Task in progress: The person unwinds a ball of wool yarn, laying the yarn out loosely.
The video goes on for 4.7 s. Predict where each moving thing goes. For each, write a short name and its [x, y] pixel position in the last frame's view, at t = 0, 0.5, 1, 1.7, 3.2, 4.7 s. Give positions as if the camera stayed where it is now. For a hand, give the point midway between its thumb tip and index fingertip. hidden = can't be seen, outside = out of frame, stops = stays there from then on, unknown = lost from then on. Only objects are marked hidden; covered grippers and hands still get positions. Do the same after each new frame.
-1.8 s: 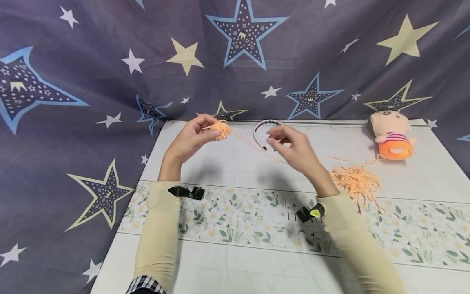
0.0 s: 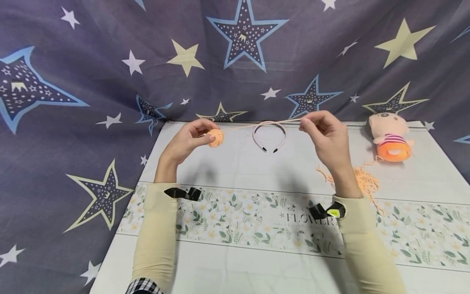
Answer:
orange yarn ball: [215, 137] [209, 134] [213, 132] [210, 128] [200, 124] [203, 116]
left hand: [212, 134] [208, 132] [209, 129] [201, 121] [195, 118] [195, 116]
right hand: [298, 121] [336, 121] [345, 130] [339, 142] [420, 152] [392, 169]

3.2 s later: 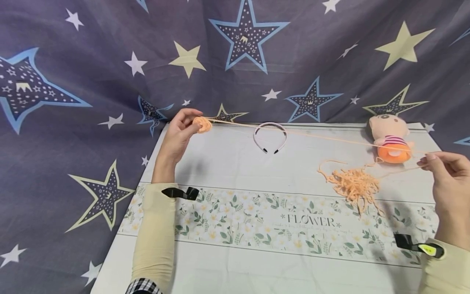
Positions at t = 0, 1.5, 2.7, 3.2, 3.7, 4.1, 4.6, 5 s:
orange yarn ball: [202, 125] [204, 117] [220, 124] [230, 131] [225, 132] [219, 134] [216, 130] [215, 130]
left hand: [197, 119] [197, 117] [215, 123] [223, 130] [218, 129] [216, 128] [213, 128] [211, 126]
right hand: [421, 153] [392, 170] [312, 139] [244, 140] [263, 132] [290, 127] [319, 123] [337, 128]

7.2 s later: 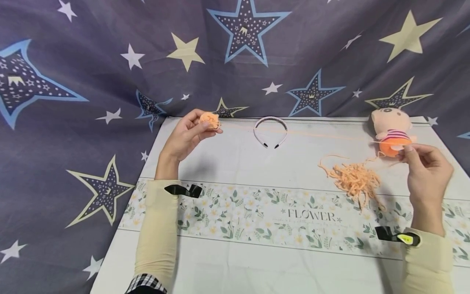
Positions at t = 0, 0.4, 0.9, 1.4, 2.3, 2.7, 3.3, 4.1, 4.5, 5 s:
orange yarn ball: [210, 122] [198, 112] [198, 114] [197, 114] [209, 117] [220, 119] [241, 130] [235, 130] [229, 130] [225, 126]
left hand: [206, 120] [194, 110] [194, 114] [191, 113] [202, 117] [213, 118] [234, 127] [234, 131] [229, 132] [224, 129]
right hand: [400, 145] [405, 152] [428, 159] [432, 161] [398, 162] [364, 140] [255, 140] [277, 129] [311, 124] [335, 129]

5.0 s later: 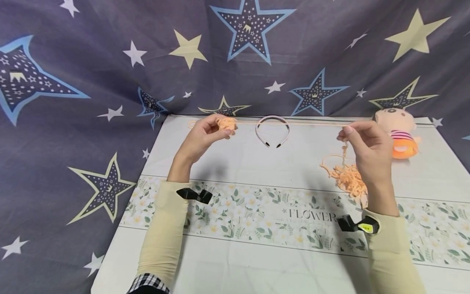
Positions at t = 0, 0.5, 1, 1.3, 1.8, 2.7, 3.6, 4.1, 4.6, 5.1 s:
orange yarn ball: [227, 125] [226, 130] [227, 131] [228, 129] [225, 129] [222, 129] [212, 127] [213, 126] [217, 126] [219, 124]
left hand: [227, 128] [223, 127] [226, 129] [226, 128] [223, 129] [221, 126] [211, 123] [212, 121] [217, 124] [216, 123]
right hand: [339, 129] [364, 134] [389, 131] [399, 132] [404, 133] [435, 136] [463, 157] [438, 163] [397, 169] [387, 159]

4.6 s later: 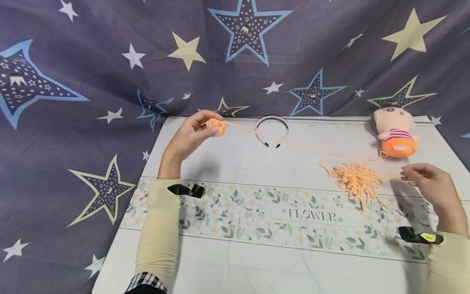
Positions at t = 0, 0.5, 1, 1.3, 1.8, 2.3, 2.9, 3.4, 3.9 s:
orange yarn ball: [216, 127] [218, 125] [228, 128] [232, 132] [235, 133] [233, 130] [226, 126] [222, 125] [220, 124]
left hand: [215, 124] [215, 124] [226, 127] [232, 129] [235, 133] [228, 124] [221, 120] [217, 119] [215, 118]
right hand: [396, 168] [385, 158] [327, 133] [282, 133] [245, 145] [258, 141] [294, 139] [341, 130] [387, 130]

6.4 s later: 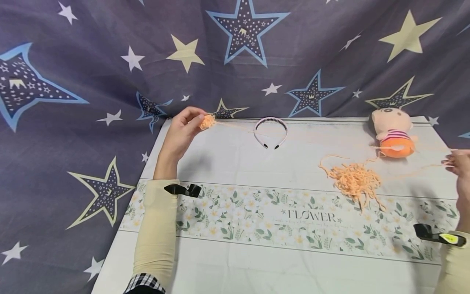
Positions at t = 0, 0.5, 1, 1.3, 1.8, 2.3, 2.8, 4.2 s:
orange yarn ball: [207, 122] [209, 122] [213, 121] [218, 123] [223, 126] [226, 128] [224, 127] [211, 125]
left hand: [201, 115] [205, 117] [209, 120] [215, 121] [220, 124] [222, 126] [220, 124] [207, 121]

